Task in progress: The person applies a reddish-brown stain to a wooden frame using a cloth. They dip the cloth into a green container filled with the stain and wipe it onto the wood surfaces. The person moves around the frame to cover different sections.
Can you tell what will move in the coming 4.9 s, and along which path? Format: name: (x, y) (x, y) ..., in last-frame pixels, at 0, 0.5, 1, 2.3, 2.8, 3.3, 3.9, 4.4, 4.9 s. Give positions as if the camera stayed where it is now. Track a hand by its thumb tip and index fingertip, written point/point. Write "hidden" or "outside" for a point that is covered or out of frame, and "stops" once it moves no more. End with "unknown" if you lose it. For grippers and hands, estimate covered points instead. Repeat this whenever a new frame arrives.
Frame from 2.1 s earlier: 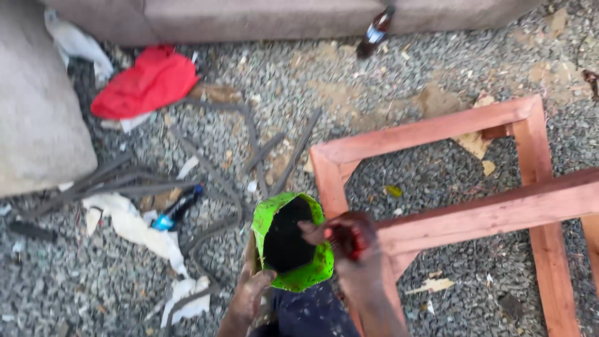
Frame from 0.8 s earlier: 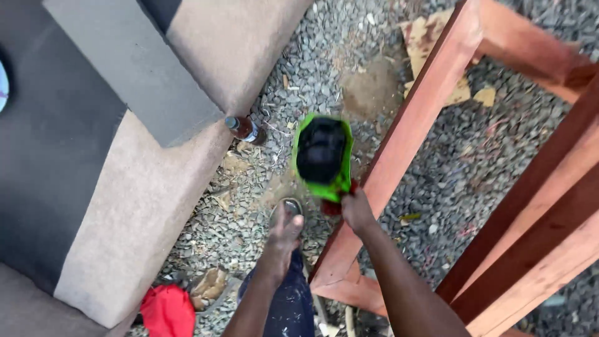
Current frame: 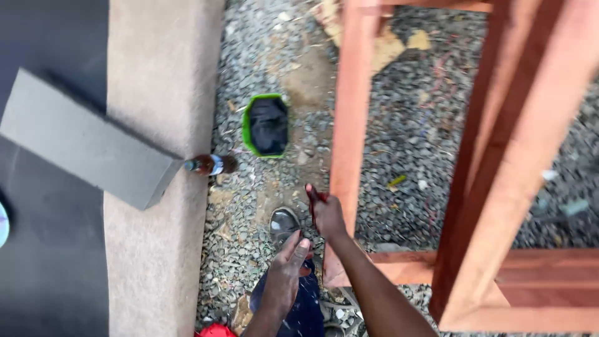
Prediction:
dark grey foam strip: hidden outside outside outside outside outside (571, 323) (483, 296) (455, 335)
left hand: (305, 242)/(300, 231) outside outside outside outside outside outside outside outside
right hand: (307, 191)/(306, 203) outside outside outside outside outside (575, 326)/(574, 323) (477, 300)/(477, 298) (450, 332)/(448, 329)

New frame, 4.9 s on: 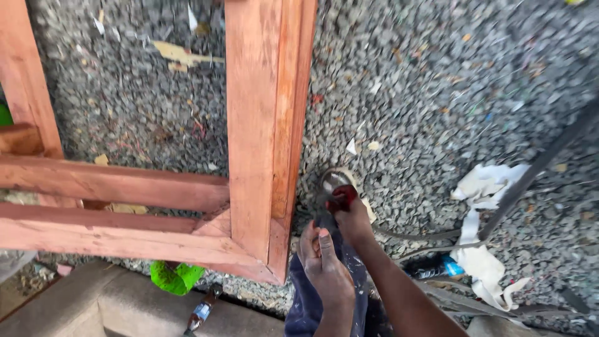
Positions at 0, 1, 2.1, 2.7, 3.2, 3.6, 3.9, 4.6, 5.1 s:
dark grey foam strip: (325, 215) hidden hidden hidden outside outside hidden hidden hidden
left hand: (322, 233)/(315, 223) (328, 56)/(321, 43) outside outside outside outside outside outside outside
right hand: (332, 209)/(333, 206) (344, 72)/(327, 44) outside outside outside outside outside outside outside

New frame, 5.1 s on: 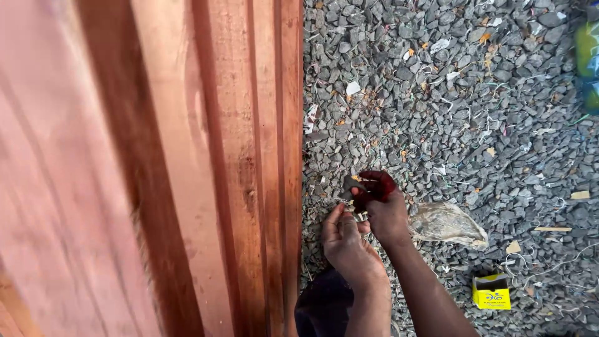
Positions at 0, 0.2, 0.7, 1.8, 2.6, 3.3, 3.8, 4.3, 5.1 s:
dark grey foam strip: (352, 186) (355, 172) (415, 117) outside outside outside outside hidden hidden
left hand: (348, 217)/(343, 204) (353, 201)/(348, 186) (390, 120)/(384, 111) outside outside outside outside outside unknown
right hand: (361, 197)/(357, 181) (360, 168)/(356, 165) (430, 129)/(431, 117) outside outside outside outside outside unknown

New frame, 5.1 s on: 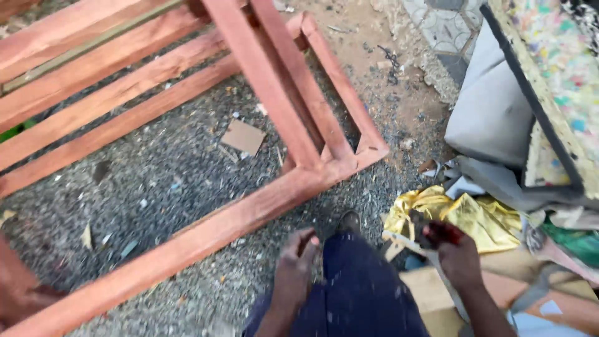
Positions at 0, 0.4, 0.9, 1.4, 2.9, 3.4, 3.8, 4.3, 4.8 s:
dark grey foam strip: (419, 227) (479, 315) (583, 297) outside (562, 26) outside outside outside outside
left hand: (313, 243)/(314, 232) outside outside/(313, 309) (465, 257)/(439, 219) (436, 29)/(439, 40) outside outside outside outside
right hand: (431, 246)/(426, 226) (508, 308)/(510, 301) (591, 273)/(591, 265) outside (578, 6)/(557, 6) outside outside outside outside

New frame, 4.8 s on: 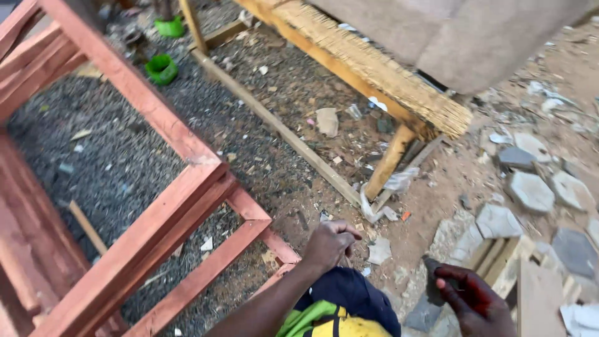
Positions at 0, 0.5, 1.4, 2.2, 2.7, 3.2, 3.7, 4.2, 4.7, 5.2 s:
dark grey foam strip: (433, 280) (427, 191) (296, 61) (198, 2) outside hidden hidden hidden hidden hidden
left hand: (351, 239)/(360, 242) (340, 187)/(343, 180) (275, 97)/(276, 94) (174, 6)/(176, 4) outside outside outside (147, 31)/(151, 41) (162, 53)/(166, 63) (142, 45)/(148, 57)
right hand: (440, 287)/(441, 275) (432, 187)/(424, 184) (309, 72)/(297, 57) (210, 5)/(203, 1) outside outside outside (178, 50)/(178, 52) (174, 59)/(174, 61) (132, 36)/(132, 33)

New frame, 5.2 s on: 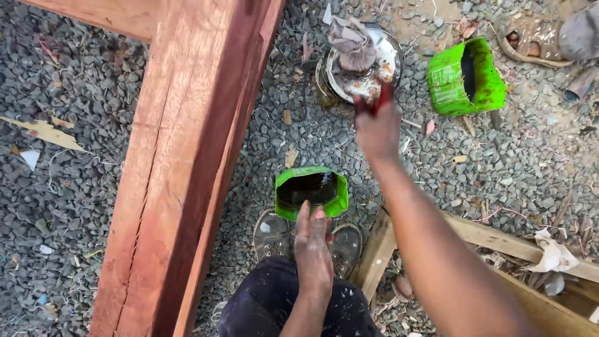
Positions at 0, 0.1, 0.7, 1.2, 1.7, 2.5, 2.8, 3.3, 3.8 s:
stained cloth pad: (353, 43) (352, 45) (344, 182) (309, 226) (284, 200) (274, 191) (274, 189) (271, 183) (293, 183)
metal paint can with lid and handle: (360, 67) (360, 67) (360, 67) (360, 67) (360, 67) (368, 71) (366, 67) (368, 73) (368, 90)
left hand: (318, 215)/(305, 203) (311, 212)/(297, 204) (325, 224)/(325, 212) (326, 235)/(297, 241) (305, 205)/(284, 212) (294, 193)/(285, 199) (293, 191)/(277, 197) (290, 185)/(288, 192) (312, 188)/(308, 195)
right hand: (355, 99)/(372, 82) (348, 79)/(382, 37) (344, 181)/(345, 171) (354, 211)/(351, 202) (314, 108)/(311, 105) (332, 100)/(330, 92) (335, 103)/(330, 94) (340, 117)/(346, 114) (347, 130)/(356, 119)

